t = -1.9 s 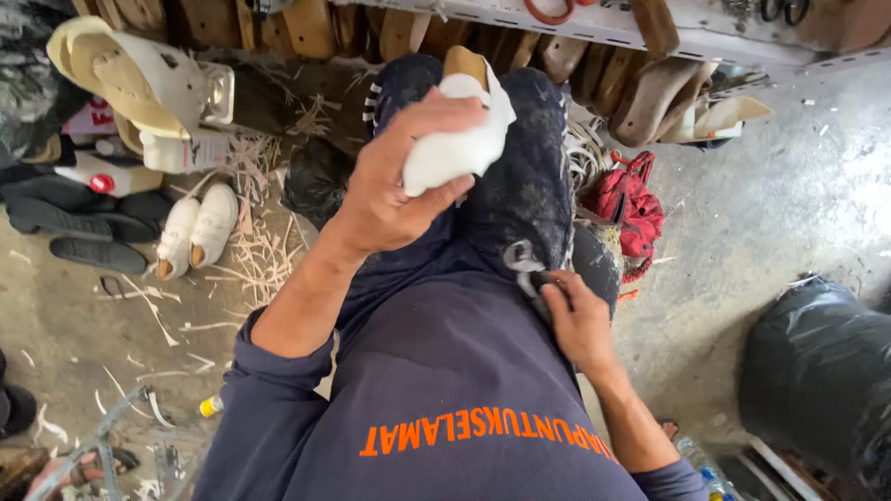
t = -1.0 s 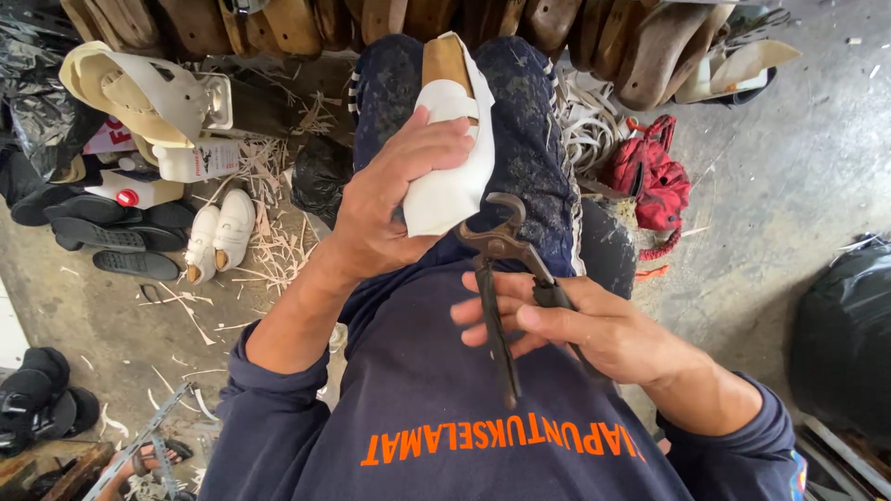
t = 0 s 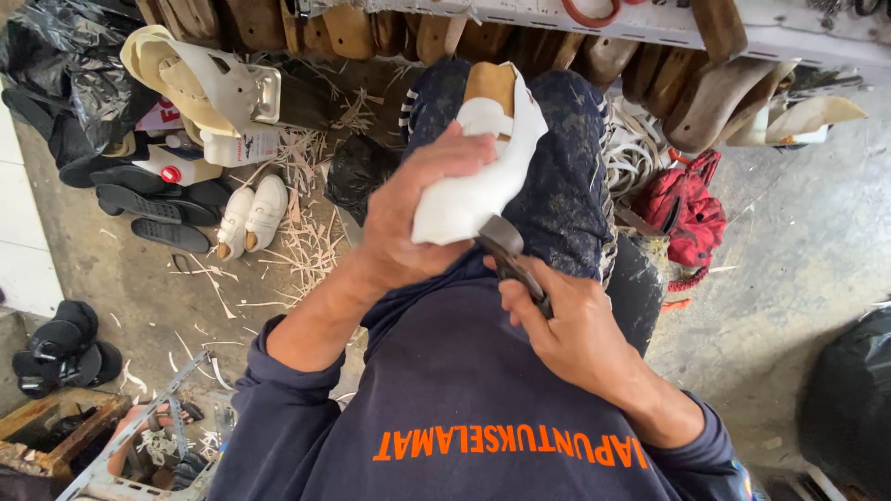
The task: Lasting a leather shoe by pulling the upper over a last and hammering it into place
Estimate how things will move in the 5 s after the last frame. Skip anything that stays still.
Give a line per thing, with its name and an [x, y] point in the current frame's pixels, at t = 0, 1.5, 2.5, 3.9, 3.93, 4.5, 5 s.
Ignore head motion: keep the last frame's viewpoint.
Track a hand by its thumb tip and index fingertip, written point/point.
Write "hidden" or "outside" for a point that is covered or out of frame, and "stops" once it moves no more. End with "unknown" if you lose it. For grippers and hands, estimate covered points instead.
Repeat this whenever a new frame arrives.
white leather shoe on wooden last: [483, 156] [475, 137] [474, 157] [472, 144] [469, 140] [463, 134] [471, 161]
metal lasting pincers: [512, 260] [509, 233] [498, 256] [498, 223] [497, 219] [497, 212] [506, 244]
left hand: [485, 229]/[470, 161] [478, 200]/[467, 128] [455, 223]/[449, 169] [434, 197]/[435, 149] [432, 194]/[433, 146] [427, 186]/[430, 133] [460, 215]/[445, 171]
right hand: [507, 287]/[490, 262] [503, 253]/[495, 251] [491, 261]/[488, 248] [521, 253]/[506, 237] [520, 249]/[507, 231] [538, 229]/[511, 202] [521, 259]/[531, 252]

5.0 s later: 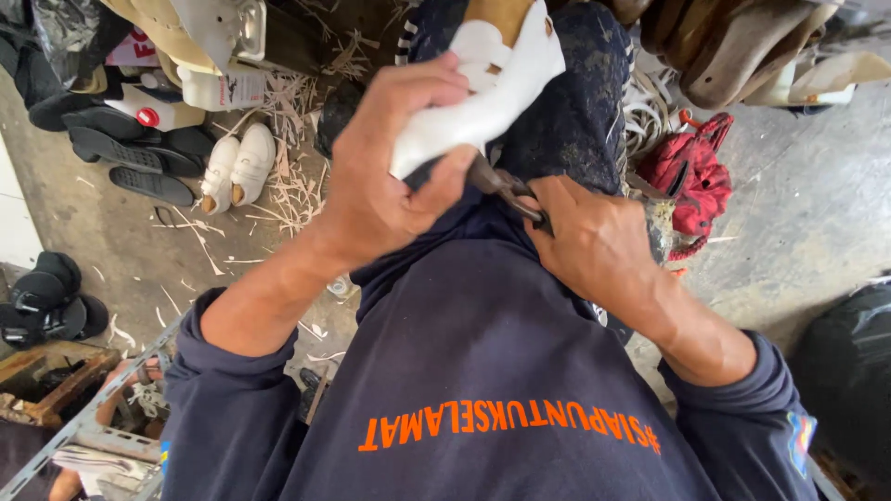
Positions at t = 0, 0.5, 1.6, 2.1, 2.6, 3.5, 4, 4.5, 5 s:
white leather shoe on wooden last: [484, 84] [483, 61] [484, 87] [482, 59] [482, 46] [474, 67] [475, 48] [467, 74] [469, 63]
metal lasting pincers: [512, 195] [499, 161] [505, 192] [497, 149] [489, 148] [478, 161] [477, 139] [476, 180] [474, 147]
left hand: [468, 148]/[454, 94] [439, 110]/[429, 52] [462, 155]/[446, 98] [436, 107]/[421, 50] [437, 87]/[418, 36] [433, 116]/[414, 55] [424, 80]/[409, 32] [435, 127]/[412, 76] [417, 97]/[400, 53]
right hand: [528, 212]/[539, 204] [511, 191]/[492, 141] [524, 206]/[521, 186] [510, 180]/[493, 155] [516, 160]/[500, 138] [493, 186]/[476, 148] [499, 157]/[489, 131] [490, 193]/[498, 192] [486, 170]/[490, 187]

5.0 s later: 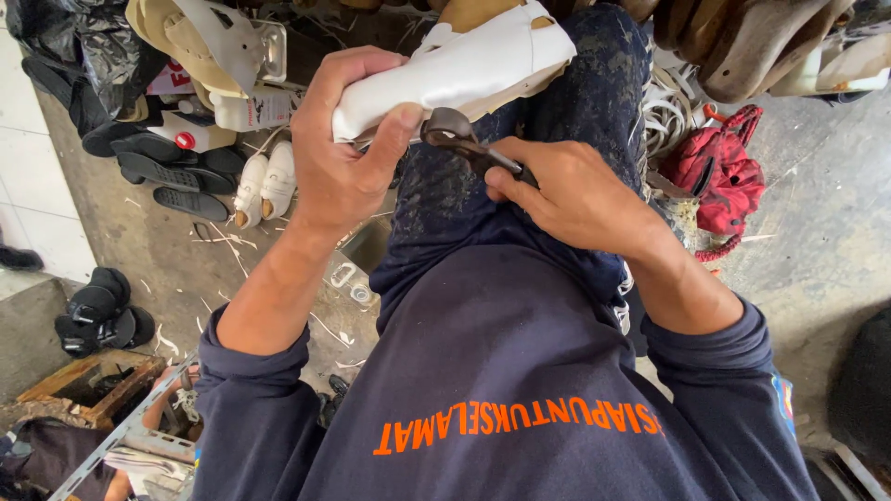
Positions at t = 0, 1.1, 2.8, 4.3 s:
white leather shoe on wooden last: [462, 70] [463, 67] [519, 133] [488, 128]
metal lasting pincers: [476, 150] [469, 153] [570, 257] [570, 257]
left hand: [412, 106]/[396, 64] [414, 104]/[393, 64] [477, 105]/[469, 95] [471, 133]/[463, 87]
right hand: [491, 172]/[497, 189] [485, 176]/[469, 143] outside [525, 139]/[537, 135]

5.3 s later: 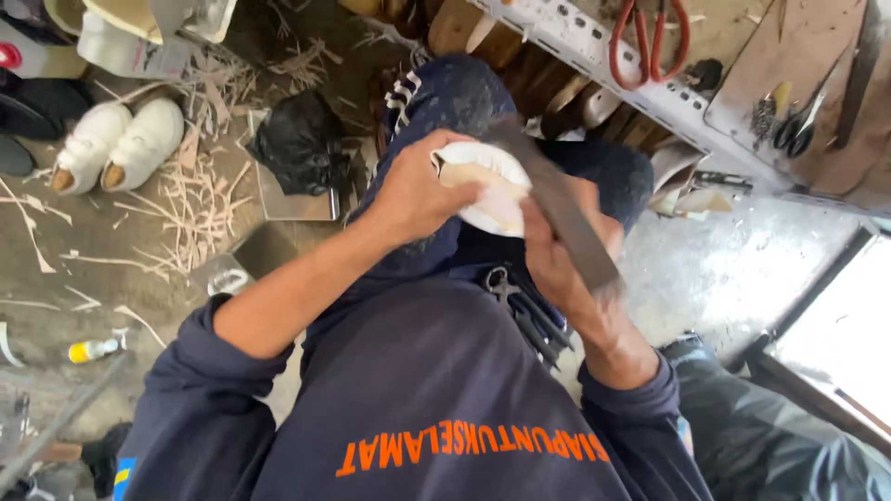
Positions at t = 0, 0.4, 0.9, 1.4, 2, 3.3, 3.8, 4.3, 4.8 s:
white leather shoe on wooden last: [482, 185] [481, 182] [502, 214] [513, 230] [526, 231] [542, 248] [489, 221] [521, 294] [551, 225]
cobbler's hammer with wooden handle: [560, 209] [563, 196] [658, 252] [644, 299] [652, 312] hidden [828, 155] stops
left hand: [478, 185]/[472, 138] [476, 186]/[473, 138] [484, 233]/[504, 178] [505, 257]/[513, 210] [511, 260]/[514, 217] [509, 275]/[518, 233] [485, 248]/[487, 193] [535, 355]/[567, 275] [514, 273]/[566, 224]
right hand: [527, 200]/[542, 188] [536, 207]/[554, 179] [608, 235]/[580, 256] [595, 296]/[571, 311] [584, 294]/[580, 269] [714, 49]/[740, 41] [506, 317]/[499, 186] [584, 271]/[559, 237] [577, 308]/[594, 275]

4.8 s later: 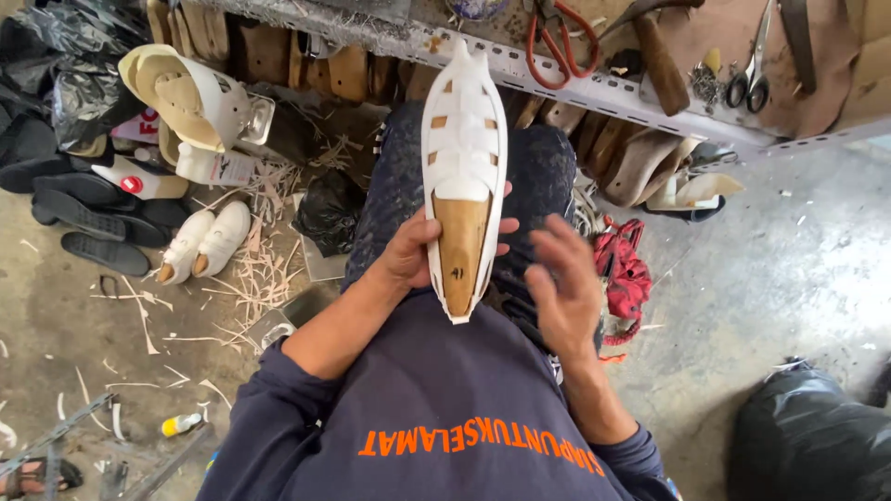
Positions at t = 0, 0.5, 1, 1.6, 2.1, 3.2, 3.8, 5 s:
white leather shoe on wooden last: [462, 181] [393, 160] [444, 180] [444, 181] [464, 185] [481, 171] [468, 137] [496, 166]
metal lasting pincers: [517, 308] [517, 308] [517, 308] [517, 308] [517, 308] [517, 308] [512, 303] [541, 269]
left hand: [441, 226]/[489, 187] [422, 200]/[471, 157] [388, 144]/[461, 132] [394, 144]/[466, 136] [418, 203]/[480, 219] [487, 86]/[479, 95] [478, 157]/[470, 83] [508, 208]/[516, 156]
right hand: [533, 271]/[539, 236] [574, 231]/[572, 211] [542, 214]/[552, 195] [545, 214]/[544, 199] [548, 213]/[545, 197] [520, 110]/[522, 118] [524, 318]/[537, 310] [540, 300]/[496, 283]

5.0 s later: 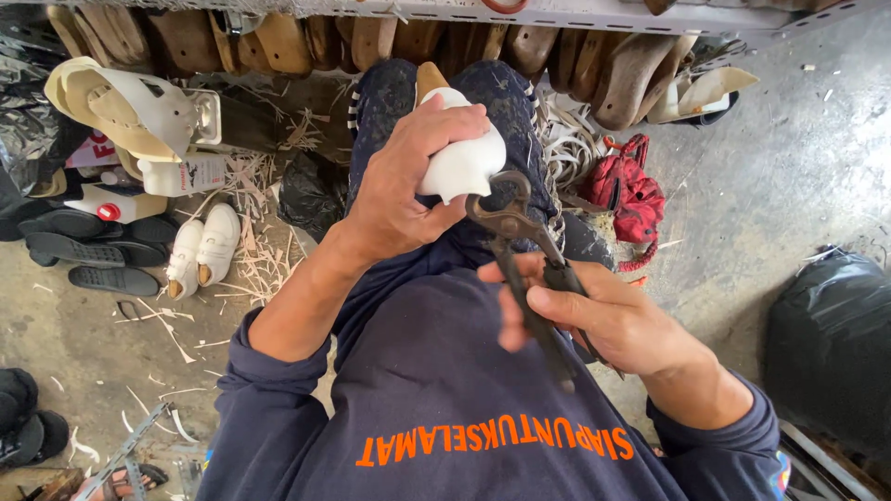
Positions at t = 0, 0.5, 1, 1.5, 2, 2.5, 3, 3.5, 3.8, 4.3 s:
white leather shoe on wooden last: [457, 142] [443, 126] [454, 132] [463, 143] [445, 110] [459, 119] [455, 125] [431, 104] stops
metal lasting pincers: [526, 257] [480, 225] [493, 244] [515, 252] [479, 207] [507, 227] [504, 230] [467, 198] stops
left hand: [477, 194]/[475, 128] [456, 165]/[454, 127] [472, 169]/[477, 140] [473, 193]/[474, 137] [449, 159]/[447, 100] [470, 172]/[482, 137] [462, 181]/[459, 106] [441, 148]/[435, 77] [437, 142]/[429, 64] [436, 146]/[426, 70]
right hand: [530, 295]/[482, 276] [480, 264]/[460, 238] [500, 296]/[472, 244] [517, 293]/[495, 300] [477, 239]/[470, 210] [512, 279]/[479, 242] [504, 266]/[478, 274] [470, 246]/[465, 260] [471, 233]/[472, 201] [464, 232]/[466, 202]

